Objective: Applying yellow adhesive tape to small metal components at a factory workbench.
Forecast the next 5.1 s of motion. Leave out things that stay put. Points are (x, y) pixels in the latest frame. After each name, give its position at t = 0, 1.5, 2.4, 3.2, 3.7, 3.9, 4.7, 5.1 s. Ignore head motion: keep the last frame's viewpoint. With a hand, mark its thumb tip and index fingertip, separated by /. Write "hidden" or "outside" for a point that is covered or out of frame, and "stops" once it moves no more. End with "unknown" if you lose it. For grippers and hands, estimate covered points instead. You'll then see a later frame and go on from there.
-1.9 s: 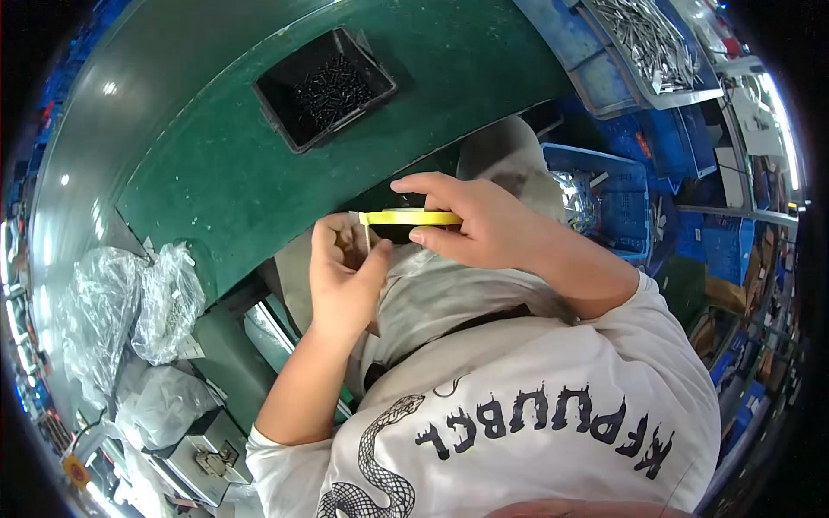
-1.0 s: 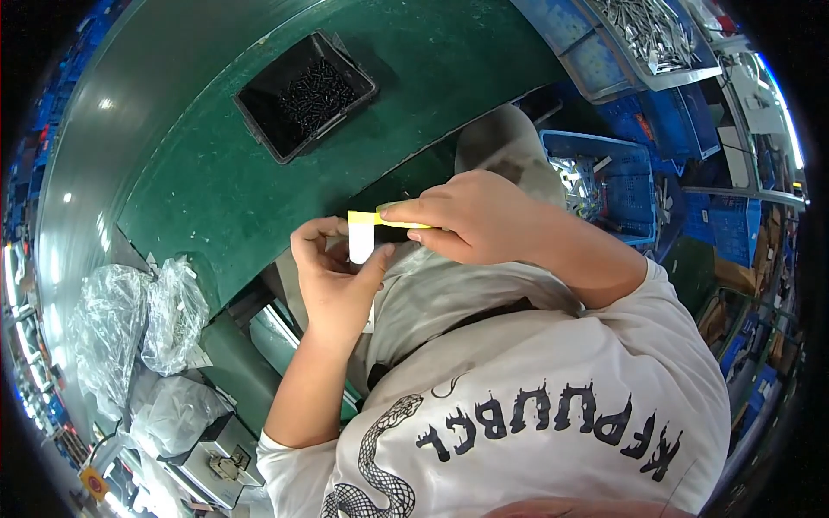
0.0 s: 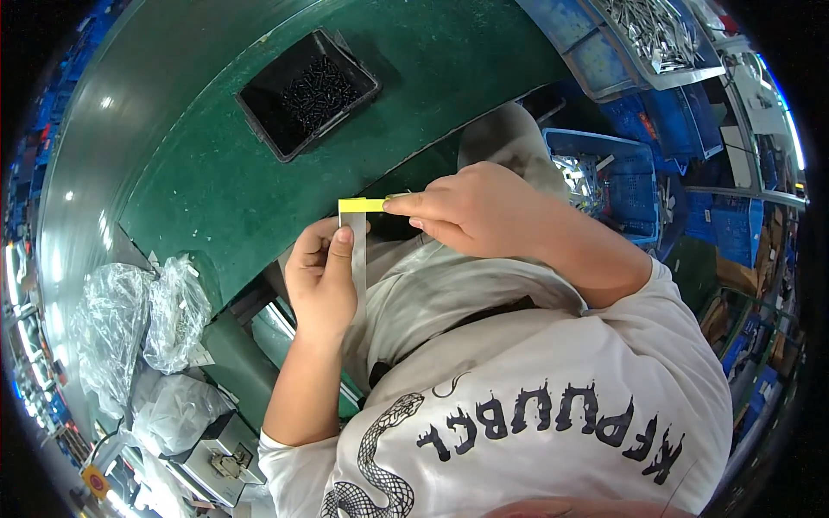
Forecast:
yellow tape roll: (414, 202) (439, 197) (410, 84) (408, 40) (415, 50) stops
flat silver metal strip: (358, 256) (369, 260) (342, 179) (316, 104) (391, 219) (502, 221) hidden hidden
left hand: (344, 230)/(352, 224) (355, 234)/(359, 231) (323, 77)/(332, 100) (299, 52)/(306, 64) (353, 169)/(389, 179) (508, 239)/(508, 184) (391, 263)/(369, 210) (389, 257)/(370, 209)
right hand: (422, 224)/(390, 207) (437, 232)/(403, 210) (406, 84)/(375, 78) (366, 38)/(353, 43) (436, 200)/(411, 161) (489, 244)/(469, 232) (613, 40)/(602, 28) (615, 74)/(604, 64)

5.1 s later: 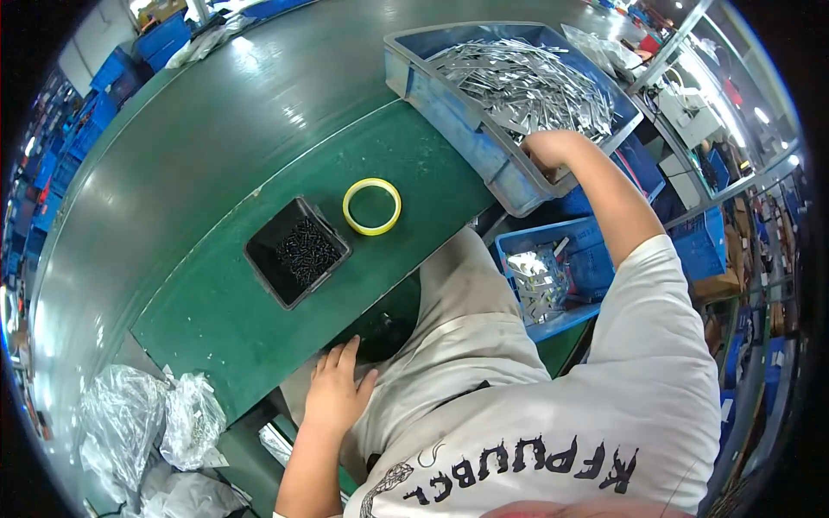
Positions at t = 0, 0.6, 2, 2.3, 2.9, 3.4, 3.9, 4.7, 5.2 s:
yellow tape roll: (372, 207) (372, 207) (372, 207) (402, 215) (396, 338) (385, 347) (380, 344) stops
flat silver metal strip: hidden (535, 116) (328, 371) (336, 370) (339, 388) (356, 401) (355, 396) (354, 396) (342, 395)
left hand: (373, 375)/(353, 338) (369, 371)/(357, 343) (317, 365)/(324, 357) (336, 366)/(339, 354) (376, 382)/(349, 394) (383, 390)/(366, 389) (377, 385)/(366, 378) (374, 383)/(366, 381) (367, 380)/(358, 379)
right hand: (540, 174)/(530, 167) (529, 100)/(534, 100) (379, 218)/(379, 204) (410, 242)/(414, 231) (412, 377)/(415, 363) (402, 390)/(406, 377) (399, 384)/(398, 373) stops

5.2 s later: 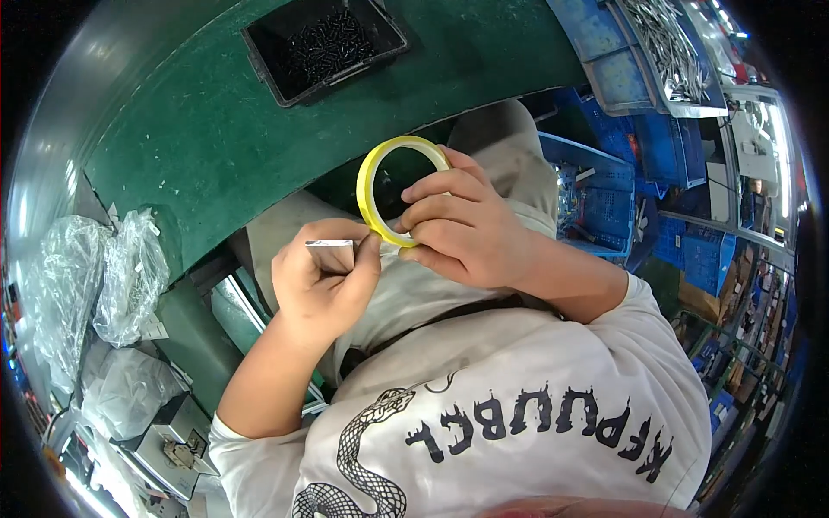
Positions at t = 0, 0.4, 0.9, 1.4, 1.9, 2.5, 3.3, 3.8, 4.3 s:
yellow tape roll: (404, 190) (404, 190) (404, 189) (403, 185) (407, 184) (416, 195) (429, 178) (422, 193) (422, 205)
flat silver metal strip: (332, 254) (346, 255) (353, 254) (350, 261) (339, 251) (356, 238) (344, 230) (354, 241) (386, 264)
left hand: (373, 239)/(362, 235) (375, 241)/(366, 231) (375, 243)/(372, 231) (382, 245)/(375, 238) (361, 233)/(354, 217) (361, 235)/(361, 215) (367, 231)/(362, 217) (367, 234)/(365, 215) (381, 249)/(375, 226)
right hand: (411, 255)/(419, 238) (409, 251)/(418, 237) (410, 251)/(418, 239) (407, 249)/(412, 233) (406, 246)/(414, 233) (404, 253)/(414, 238) (418, 237)/(432, 216) (417, 257)/(428, 237) (421, 263)/(429, 246)

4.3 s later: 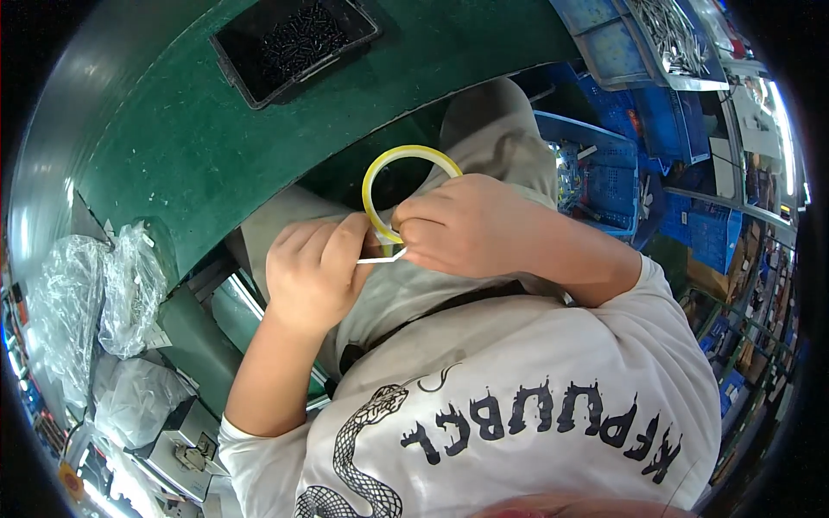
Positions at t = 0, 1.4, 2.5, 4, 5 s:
yellow tape roll: (412, 196) (408, 180) (421, 197) (415, 198) (405, 170)
flat silver metal strip: (378, 258) (333, 210) (365, 220) (343, 210) (349, 236)
left hand: (373, 243)/(363, 221) (368, 221)/(351, 216) (379, 223)/(357, 239) (351, 211)/(344, 178) (346, 208)/(340, 171)
right hand: (416, 254)/(421, 237) (405, 208)/(395, 198) (399, 208)/(397, 200) (403, 219)/(388, 182) (416, 210)/(385, 178)

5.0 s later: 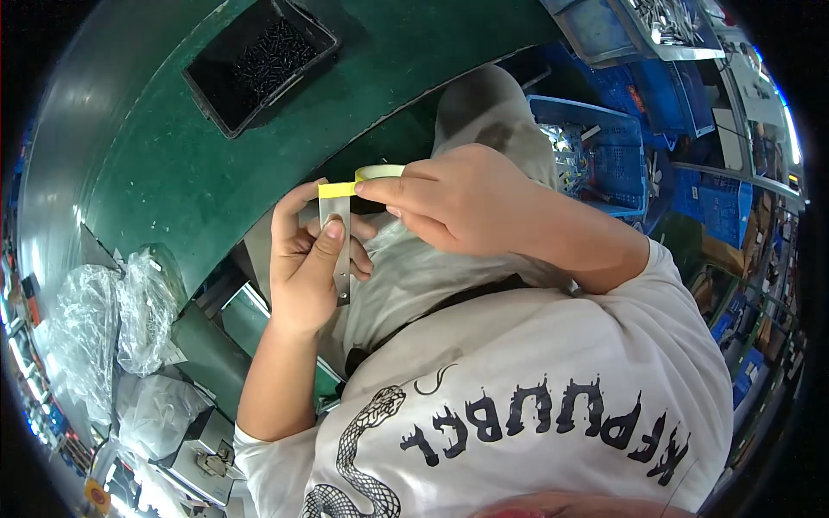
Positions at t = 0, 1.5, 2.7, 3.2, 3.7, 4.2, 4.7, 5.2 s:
yellow tape roll: (386, 176) hidden (398, 163) (392, 165) (383, 78) (375, 2) (380, 9) (386, 16)
flat silver metal strip: (339, 246) (361, 203) (335, 230) (337, 240) (380, 209) (272, 75) (272, 154) (295, 254)
left hand: (333, 219)/(325, 183) (362, 218)/(349, 175) (327, 211)/(337, 188) (326, 216)/(331, 197) (343, 114)/(341, 142) (276, 15)/(284, 28) (244, 43)/(250, 65) (230, 210)/(253, 209)
right hand: (402, 215)/(365, 187) (406, 207)/(376, 188) (412, 192)/(371, 174) (409, 196)/(365, 182) (406, 106)/(388, 101) (318, 0)/(312, 9) outside (348, 204)/(334, 173)

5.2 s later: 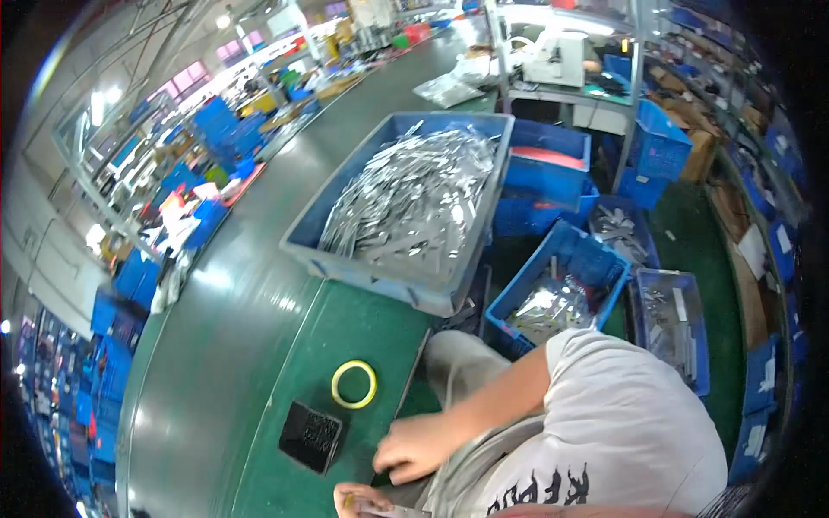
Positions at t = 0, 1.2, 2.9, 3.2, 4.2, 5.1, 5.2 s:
yellow tape roll: (354, 385) (354, 385) (354, 385) (354, 385) (380, 346) (384, 410) (389, 411)
flat silver metal strip: hidden hidden (408, 423) (434, 477) (379, 473) (387, 479) (391, 478)
left hand: (340, 500)/(352, 496) (391, 481)/(386, 475) (415, 473)/(404, 475) (427, 481)/(421, 474) (358, 464)/(364, 464) (364, 464)/(370, 461) (370, 462)/(377, 459)
right hand: (400, 477)/(386, 466) (511, 262)/(503, 259) (403, 412)/(399, 411) (415, 451)/(419, 458) (396, 328)/(396, 339) (404, 399)/(411, 401) (409, 406)/(416, 402)

